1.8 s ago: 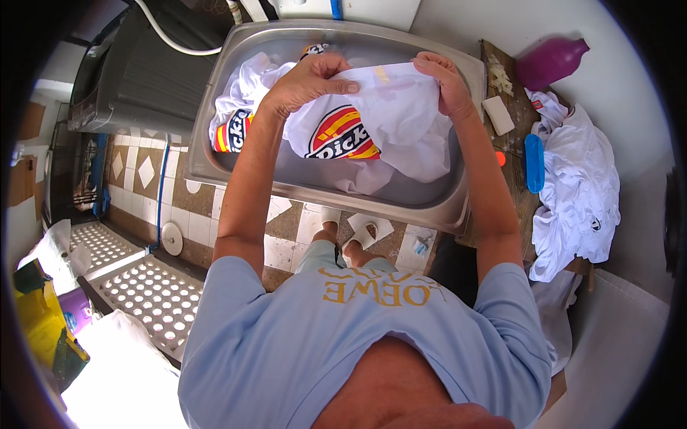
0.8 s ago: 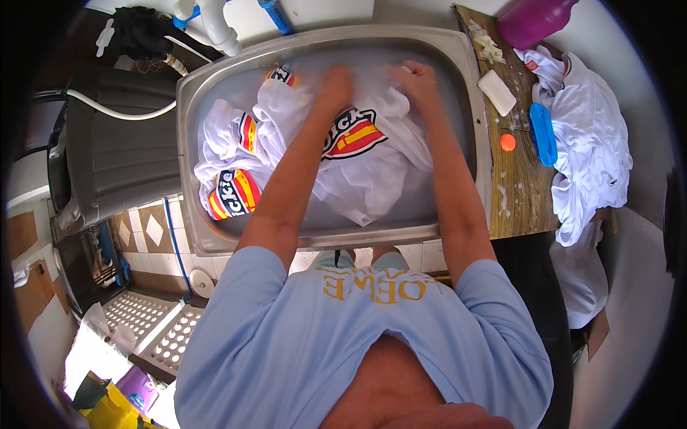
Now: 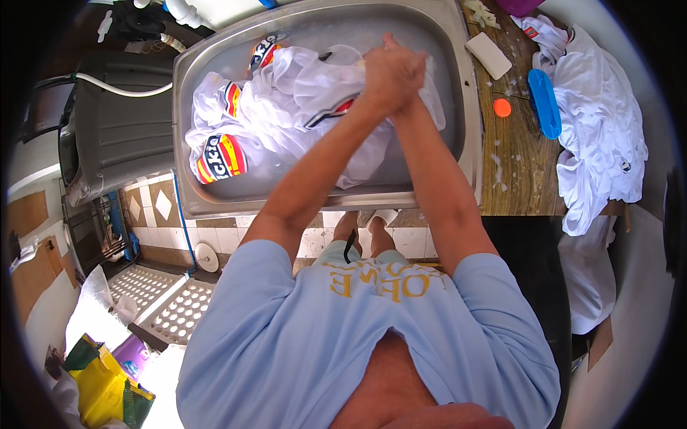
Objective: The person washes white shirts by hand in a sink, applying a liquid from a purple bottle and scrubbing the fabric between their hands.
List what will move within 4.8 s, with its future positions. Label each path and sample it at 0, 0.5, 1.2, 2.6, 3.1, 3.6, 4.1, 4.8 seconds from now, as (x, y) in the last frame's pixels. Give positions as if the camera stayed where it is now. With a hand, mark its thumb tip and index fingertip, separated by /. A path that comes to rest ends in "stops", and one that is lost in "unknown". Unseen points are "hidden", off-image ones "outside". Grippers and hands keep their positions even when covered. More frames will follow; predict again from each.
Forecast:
white shirt with Dickies logo: (349, 116) (344, 125) (345, 124) (352, 116) (346, 118) (352, 110) (369, 103) (350, 114)
left hand: (385, 22)/(381, 29) (366, 27)/(361, 33) (344, 26)/(335, 45) (342, 64)/(347, 49) (345, 72)/(357, 50) (325, 44)/(330, 53) (365, 22)/(357, 31) (439, 66)/(420, 76)
right hand: (395, 38)/(378, 43) (366, 28)/(349, 36) (373, 33)/(357, 42) (416, 19)/(415, 17) (377, 16)/(366, 22) (423, 39)/(436, 48) (408, 41)/(410, 45) (405, 48)/(394, 42)

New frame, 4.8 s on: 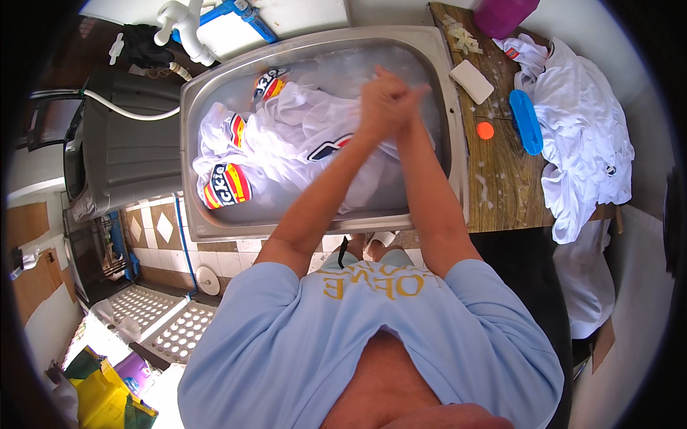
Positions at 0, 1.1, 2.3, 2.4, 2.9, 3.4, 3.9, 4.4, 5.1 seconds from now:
left hand: (425, 97)/(408, 107) (395, 67)/(387, 75) (382, 61)/(373, 70) (375, 59)/(366, 68) (411, 83)/(396, 90) (331, 37)/(324, 63) (337, 75)/(332, 78) (321, 57)/(326, 59) (348, 71)/(346, 70)
right hand: (394, 80)/(385, 75) (394, 75)/(380, 79) (396, 72)/(379, 83) (393, 68)/(377, 81) (377, 70)/(364, 75) (412, 51)/(401, 73) (413, 57)/(409, 63) (409, 67)/(408, 66) (379, 68)/(379, 66)

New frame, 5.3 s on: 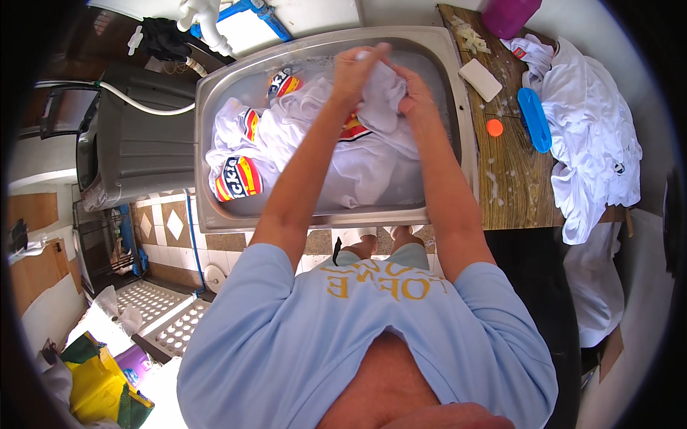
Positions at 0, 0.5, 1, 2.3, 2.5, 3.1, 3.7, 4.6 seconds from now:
left hand: (390, 55)/(391, 62) (404, 72)/(401, 73) (403, 65)/(398, 64) (379, 72)/(375, 79) (379, 88)/(377, 90) (355, 61)/(363, 64) (365, 76)/(367, 62) (362, 76)/(366, 66)
right hand: (400, 64)/(392, 65) (405, 62)/(389, 70) (403, 61)/(386, 67) (424, 52)/(419, 73) (418, 50)/(412, 68) (384, 77)/(390, 65) (383, 76)/(390, 56) (373, 77)/(377, 49)

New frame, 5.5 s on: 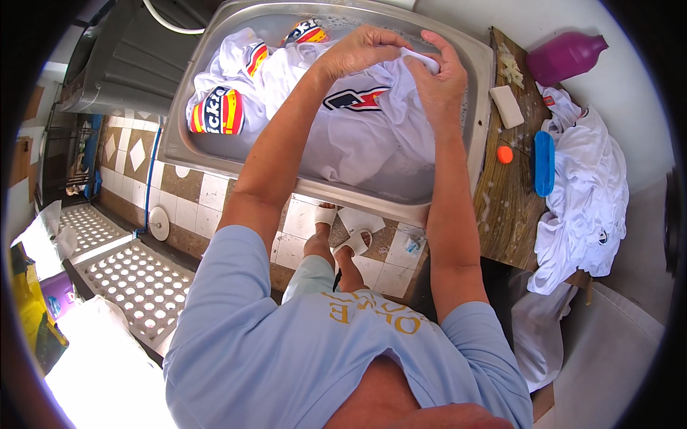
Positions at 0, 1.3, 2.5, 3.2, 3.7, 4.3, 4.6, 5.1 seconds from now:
white shirt with Dickies logo: (367, 116) (375, 111) (384, 107) (377, 106) (378, 105) (376, 106) (376, 111) (378, 122)
left hand: (397, 53)/(411, 51) (397, 54)/(406, 51) (380, 31)/(391, 48) (366, 27)/(374, 34) (368, 29)/(373, 35) (370, 30)/(370, 33) (404, 56)/(413, 53) (407, 67)/(399, 59)
right hand: (410, 60)/(425, 37) (426, 64)/(438, 40) (498, 77)/(491, 85) (469, 70)/(475, 77) (471, 62)/(468, 66) (449, 60)/(450, 66) (438, 60)/(443, 67) (428, 79)/(436, 77)

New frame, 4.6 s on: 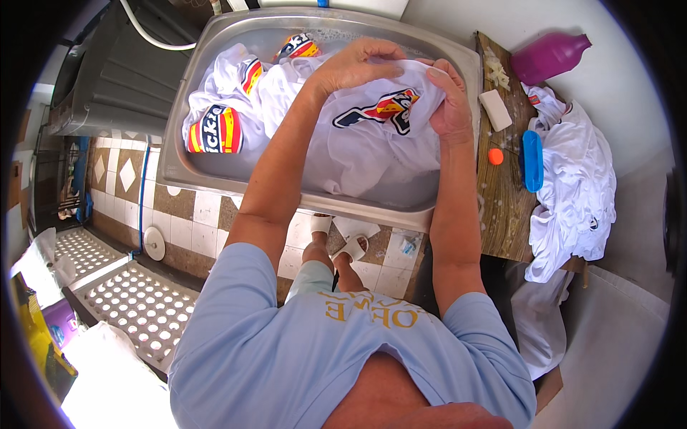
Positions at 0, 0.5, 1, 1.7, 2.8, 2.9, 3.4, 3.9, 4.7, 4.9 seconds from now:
white shirt with Dickies logo: (372, 123) (372, 132) (371, 124) (354, 137) (360, 128) (360, 128) (364, 126) (366, 119) (360, 135) (364, 125)
left hand: (398, 69)/(405, 65) (397, 76)/(388, 69) (414, 57)/(403, 65) (408, 70)/(405, 74) (393, 51)/(363, 65) (392, 53)/(365, 67) (384, 65)/(388, 64) (352, 40)/(362, 42) (376, 74)/(374, 69) (378, 55)/(380, 63)
right hand: (430, 72)/(435, 78) (417, 86)/(424, 83) (426, 67)/(418, 67) (409, 68)/(401, 77) (418, 62)/(411, 74) (418, 61)/(411, 74) (424, 54)/(404, 59) (413, 79)/(405, 80) (415, 88)/(424, 90) (439, 71)/(426, 69)

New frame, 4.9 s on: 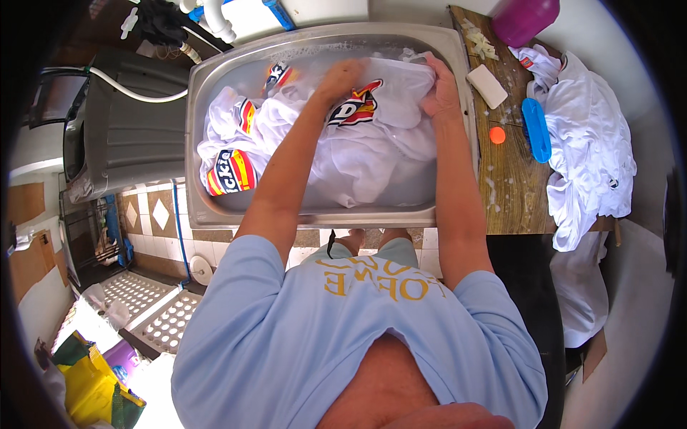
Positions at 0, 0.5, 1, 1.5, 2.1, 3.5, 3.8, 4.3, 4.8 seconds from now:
white shirt with Dickies logo: (367, 131) (364, 143) (353, 143) (374, 126) (370, 131) (360, 145) (361, 145) (365, 136) (369, 135)
left hand: (363, 59)/(368, 66) (418, 73)/(407, 80) (427, 75)/(414, 82) (379, 51)/(361, 66) (367, 69)/(365, 73) (409, 63)/(396, 73) (396, 60)/(387, 72) (357, 79)/(355, 81) (362, 73)/(371, 74)
right hand: (426, 61)/(413, 61) (403, 66)/(389, 68) (409, 58)/(393, 66) (423, 74)/(417, 80) (410, 71)/(409, 72) (409, 65)/(386, 67) (414, 64)/(399, 76) (414, 61)/(417, 71) (397, 77)/(407, 73)

